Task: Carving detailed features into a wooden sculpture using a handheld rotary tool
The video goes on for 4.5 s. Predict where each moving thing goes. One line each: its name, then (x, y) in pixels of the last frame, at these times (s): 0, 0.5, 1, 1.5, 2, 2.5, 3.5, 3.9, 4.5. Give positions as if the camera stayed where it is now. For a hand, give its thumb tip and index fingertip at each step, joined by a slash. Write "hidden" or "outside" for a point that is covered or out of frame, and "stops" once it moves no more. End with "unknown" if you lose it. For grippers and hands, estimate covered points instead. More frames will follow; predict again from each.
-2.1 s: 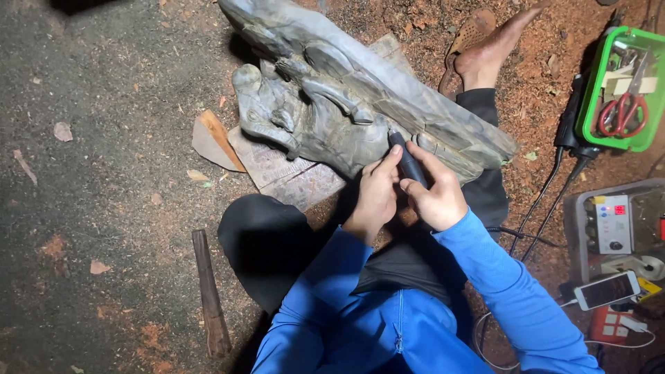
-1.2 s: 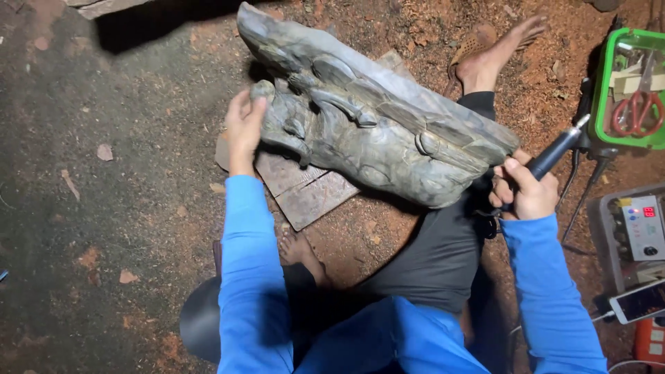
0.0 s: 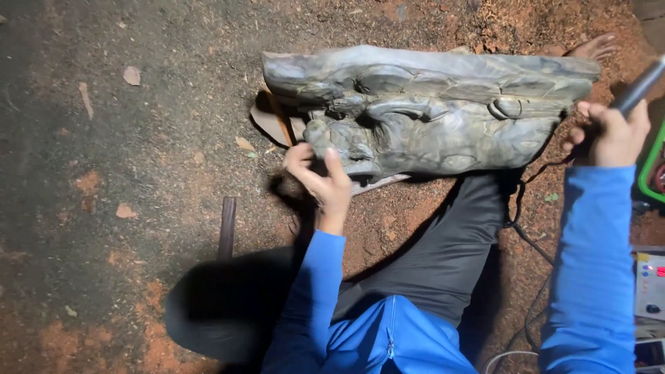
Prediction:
black handheld rotary tool: (627, 102) (453, 167) (437, 157) (441, 155) (445, 156) (448, 159) (449, 160) (451, 158) (455, 162)
left hand: (329, 151)/(309, 145) (441, 144)/(451, 151) (418, 144)/(446, 137) (420, 142)/(447, 137) (429, 141)/(451, 139) (436, 142)/(454, 144) (440, 139)/(453, 145) (443, 140)/(455, 147) (443, 149)/(464, 145)
right hand: (595, 103)/(616, 90) (451, 185)/(452, 154) (435, 172)/(431, 147) (442, 169)/(437, 146) (446, 173)/(442, 145) (446, 179)/(445, 145) (449, 183)/(449, 148) (448, 183)/(450, 148) (452, 186)/(453, 155)

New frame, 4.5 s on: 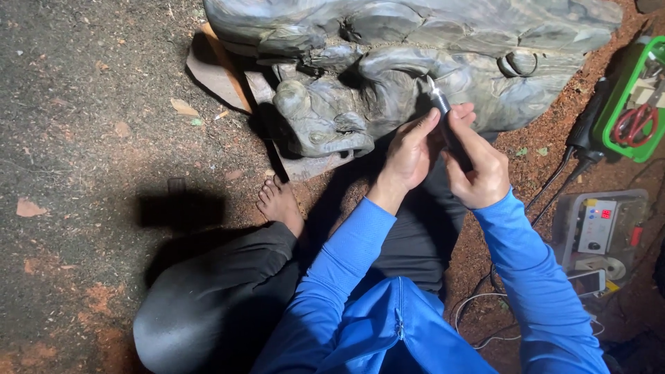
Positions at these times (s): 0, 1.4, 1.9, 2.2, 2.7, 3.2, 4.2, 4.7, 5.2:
black handheld rotary tool: (449, 124) (449, 123) (465, 116) (462, 118) stops
left hand: (436, 107)/(460, 102) (436, 103)/(459, 101) (458, 97)/(465, 100) (454, 94)/(461, 97) (454, 99)/(460, 104) (453, 96)/(459, 102) (449, 98)/(459, 101) (446, 100)/(457, 101) (453, 97)/(463, 99)
right hand: (443, 151)/(449, 116) (443, 147)/(449, 114) (463, 141)/(473, 98) (461, 147)/(467, 103) stops

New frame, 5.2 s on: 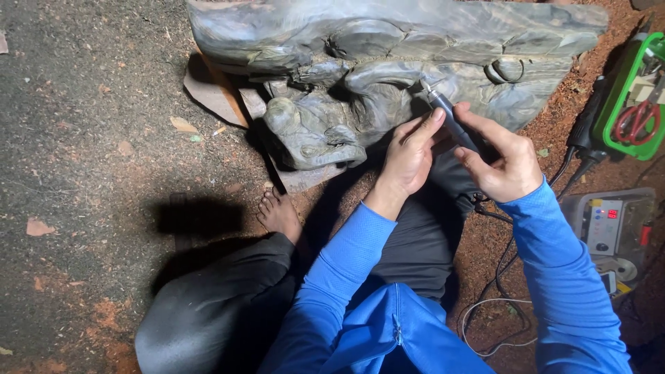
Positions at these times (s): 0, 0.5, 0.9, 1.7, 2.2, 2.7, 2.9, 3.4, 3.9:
black handheld rotary tool: (452, 125) (436, 166) (270, 141) (391, 165) (400, 163) (442, 187) (445, 181) (443, 187) (446, 190)
left hand: (446, 106)/(456, 106) (439, 133)/(461, 140) (229, 108)/(258, 101) (402, 120)/(436, 123) (417, 120)/(451, 123) (465, 155)/(497, 163) (472, 149)/(503, 158) (468, 148)/(505, 157) (474, 156)/(501, 158)
right hand: (456, 153)/(458, 113) (433, 207)/(452, 171) (372, 240)/(374, 239) (462, 231)/(470, 229) (404, 218)/(400, 225) (425, 189)/(413, 171) (485, 207)/(493, 187) (436, 244)/(452, 237) (434, 235)/(453, 225)

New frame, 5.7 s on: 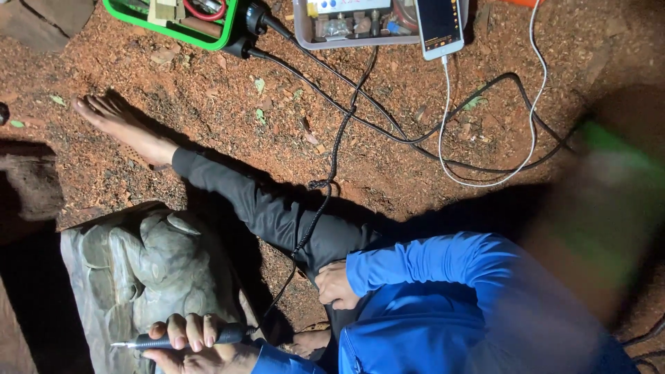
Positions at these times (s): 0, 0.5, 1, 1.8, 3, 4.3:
black handheld rotary tool: (187, 338) (187, 311) outside (160, 333) (141, 319) (144, 311)
left hand: (140, 353)/(152, 334) (144, 326)/(154, 303) outside (144, 342)/(141, 329) (123, 324)/(115, 318) (123, 322)/(114, 316)
right hand: (160, 179)/(133, 162) (98, 129)/(93, 78) (220, 303)/(195, 300) (186, 329)/(156, 329) (179, 313)/(141, 311) (182, 302)/(147, 300)

